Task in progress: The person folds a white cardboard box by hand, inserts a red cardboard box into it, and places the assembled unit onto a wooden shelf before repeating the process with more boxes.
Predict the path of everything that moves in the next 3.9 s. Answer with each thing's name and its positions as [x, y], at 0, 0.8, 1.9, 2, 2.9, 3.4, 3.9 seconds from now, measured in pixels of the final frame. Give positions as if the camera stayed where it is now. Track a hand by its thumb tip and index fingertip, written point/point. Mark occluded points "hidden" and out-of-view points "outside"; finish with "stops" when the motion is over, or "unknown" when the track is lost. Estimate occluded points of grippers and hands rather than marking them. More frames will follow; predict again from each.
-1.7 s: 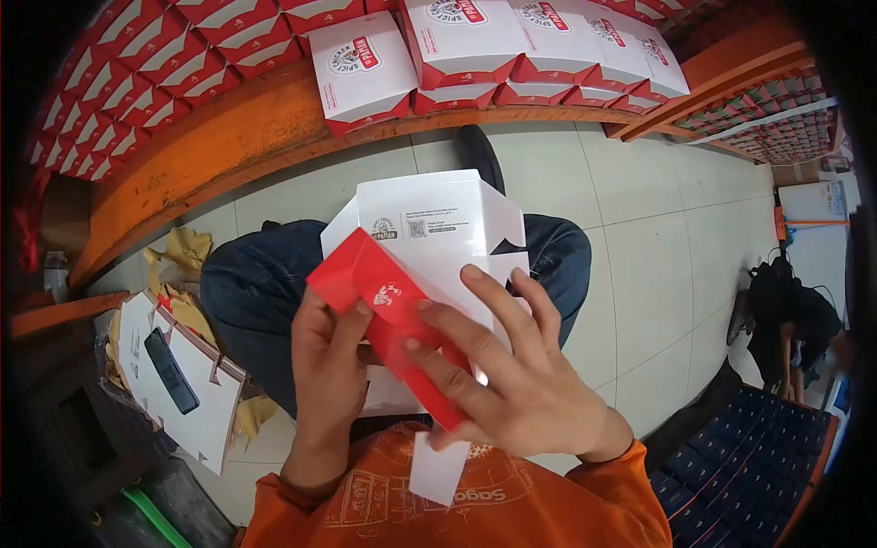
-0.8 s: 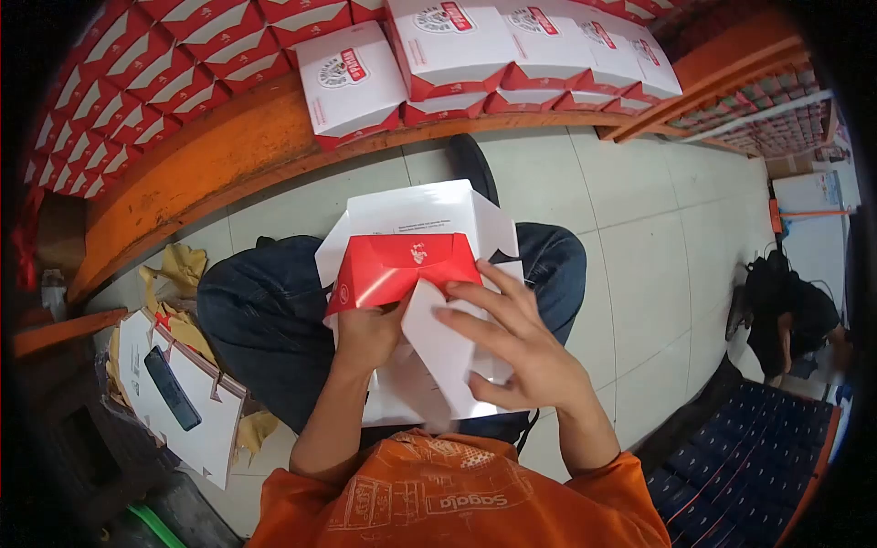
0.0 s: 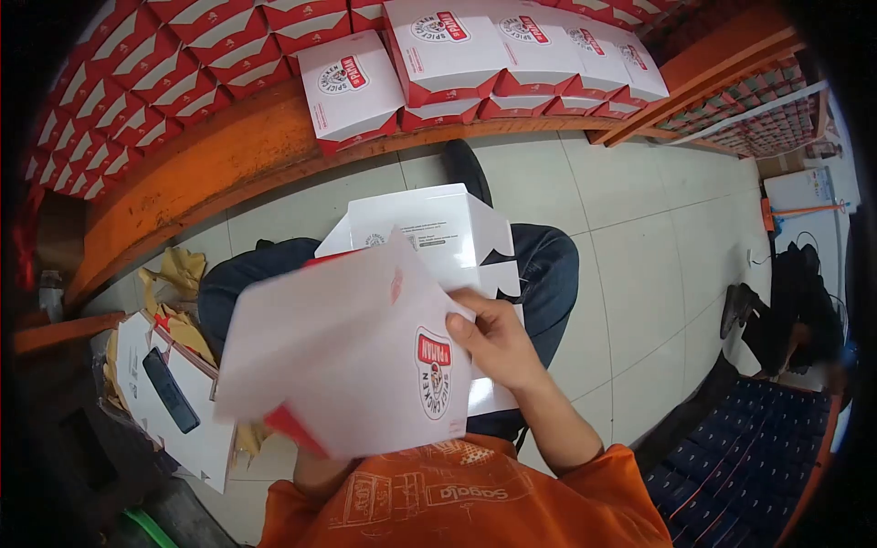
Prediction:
white and red cardboard box: [349, 349] [399, 340] [550, 337] [547, 337] [503, 346] [475, 351] hidden
left hand: [398, 409]/[353, 284] [424, 398]/[346, 340] [513, 369]/[511, 313] [511, 374]/[493, 309] unknown
right hand: [452, 313]/[443, 292] [437, 382]/[463, 343] [571, 360]/[577, 307] [569, 399]/[568, 324] unknown

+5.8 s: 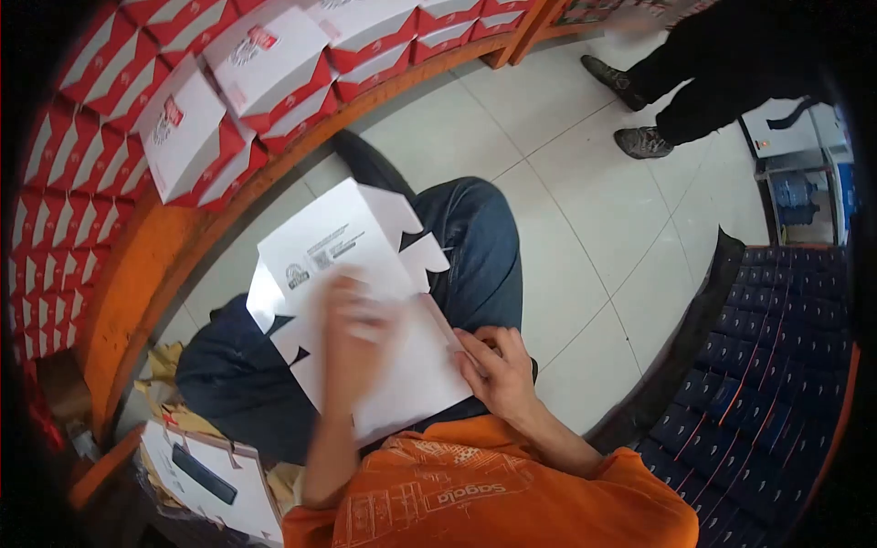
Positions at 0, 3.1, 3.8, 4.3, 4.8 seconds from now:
white and red cardboard box: [367, 312] hidden [378, 401] [295, 418] [357, 380]

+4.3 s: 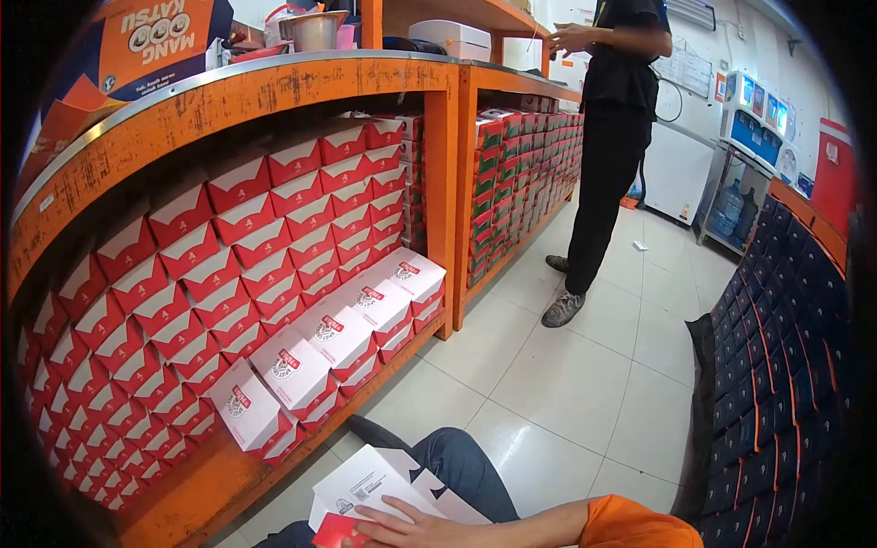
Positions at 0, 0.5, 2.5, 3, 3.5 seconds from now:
white and red cardboard box: [345, 534] [378, 526] [331, 540] [226, 460] [225, 448]
white and red cardboard box: [391, 500] [391, 500] [391, 500] [391, 500] [375, 521]
left hand: [344, 536]/[344, 525] [381, 524]/[376, 508] outside/[290, 518] [220, 472]/[212, 464] [316, 499]/[298, 490]
right hand: outside/[369, 547] [394, 531]/[391, 520] outside/[372, 518] [386, 533]/[384, 505] [446, 529]/[445, 516]

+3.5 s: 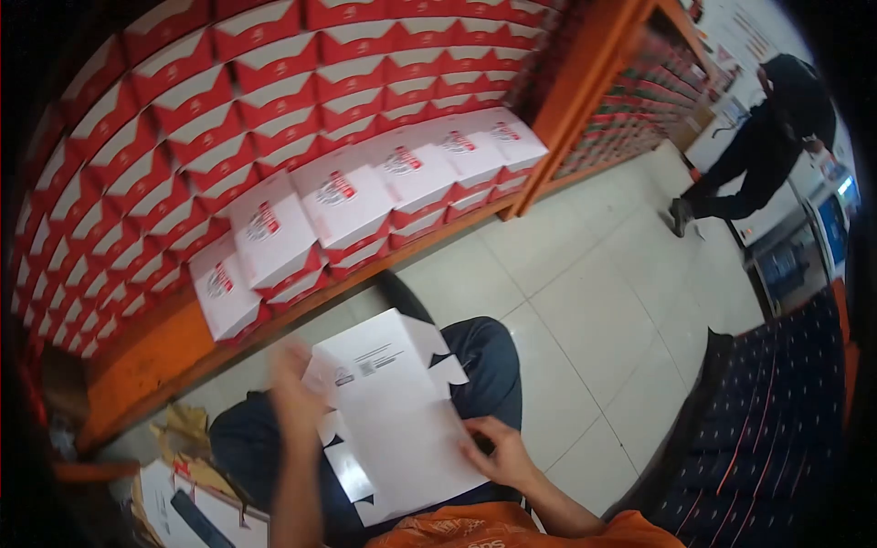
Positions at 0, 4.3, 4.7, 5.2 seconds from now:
white and red cardboard box: [393, 418] [419, 424] [427, 424] [395, 436]
left hand: [325, 372]/[306, 355] [388, 432]/[388, 415] [414, 435]/[413, 412] unknown
right hand: [464, 444]/[466, 427] [444, 487]/[436, 474] [451, 457]/[448, 430] unknown

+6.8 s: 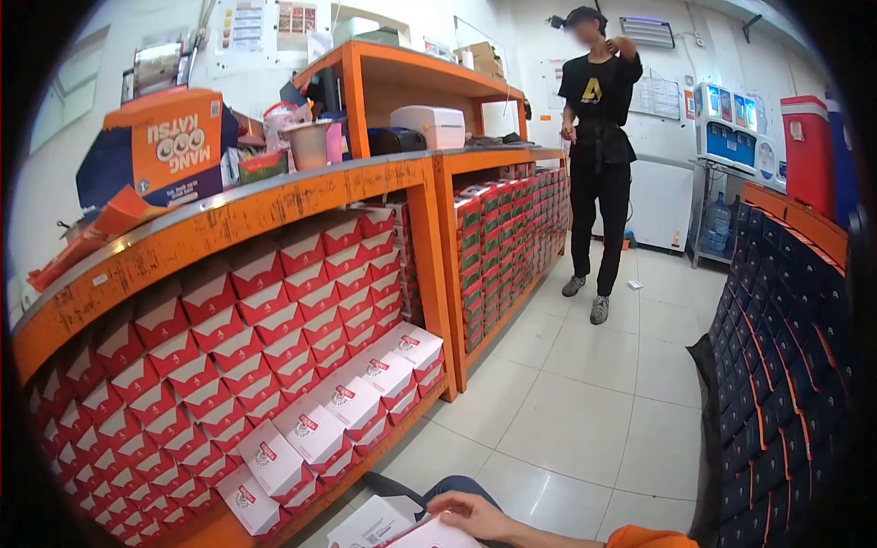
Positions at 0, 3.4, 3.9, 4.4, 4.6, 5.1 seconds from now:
white and red cardboard box: [432, 536] [234, 490] stops
white and red cardboard box: [374, 525] hidden hidden hidden outside outside

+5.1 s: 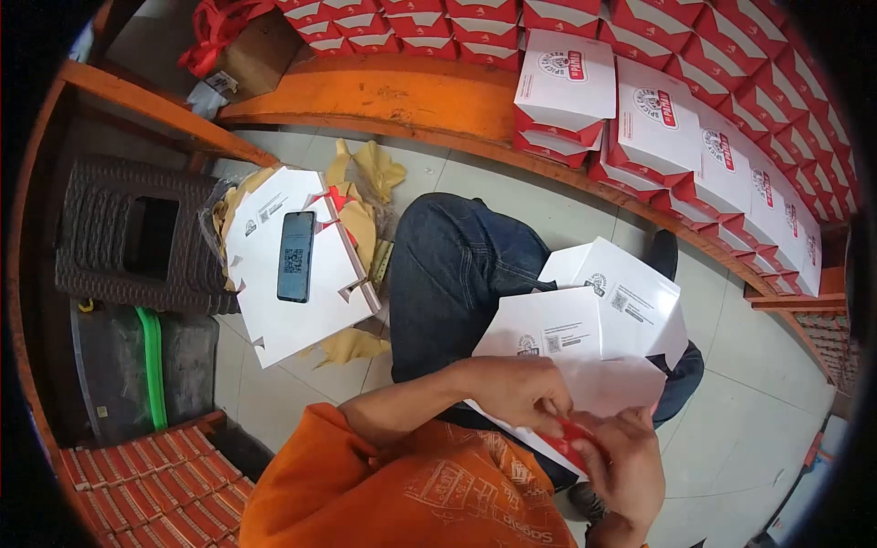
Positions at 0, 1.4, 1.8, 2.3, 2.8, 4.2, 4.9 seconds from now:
white and red cardboard box: [562, 377] [592, 371] [566, 357] [631, 371] [642, 388] [487, 90] [487, 90]
white and red cardboard box: [617, 312] [617, 312] [617, 312] [617, 312] [617, 312] [585, 356] [629, 354]
left hand: [561, 431]/[554, 426] [539, 370]/[573, 346] [516, 297]/[532, 271] [616, 272]/[633, 258] [607, 375]/[619, 328] [577, 398]/[583, 358] [647, 377]/[640, 390]
right hand: [590, 440]/[591, 426] [612, 409]/[643, 350] [634, 376]/[659, 344] [666, 435]/[663, 427] [674, 415]/[687, 388] [611, 425]/[614, 422] [604, 481]/[643, 467]

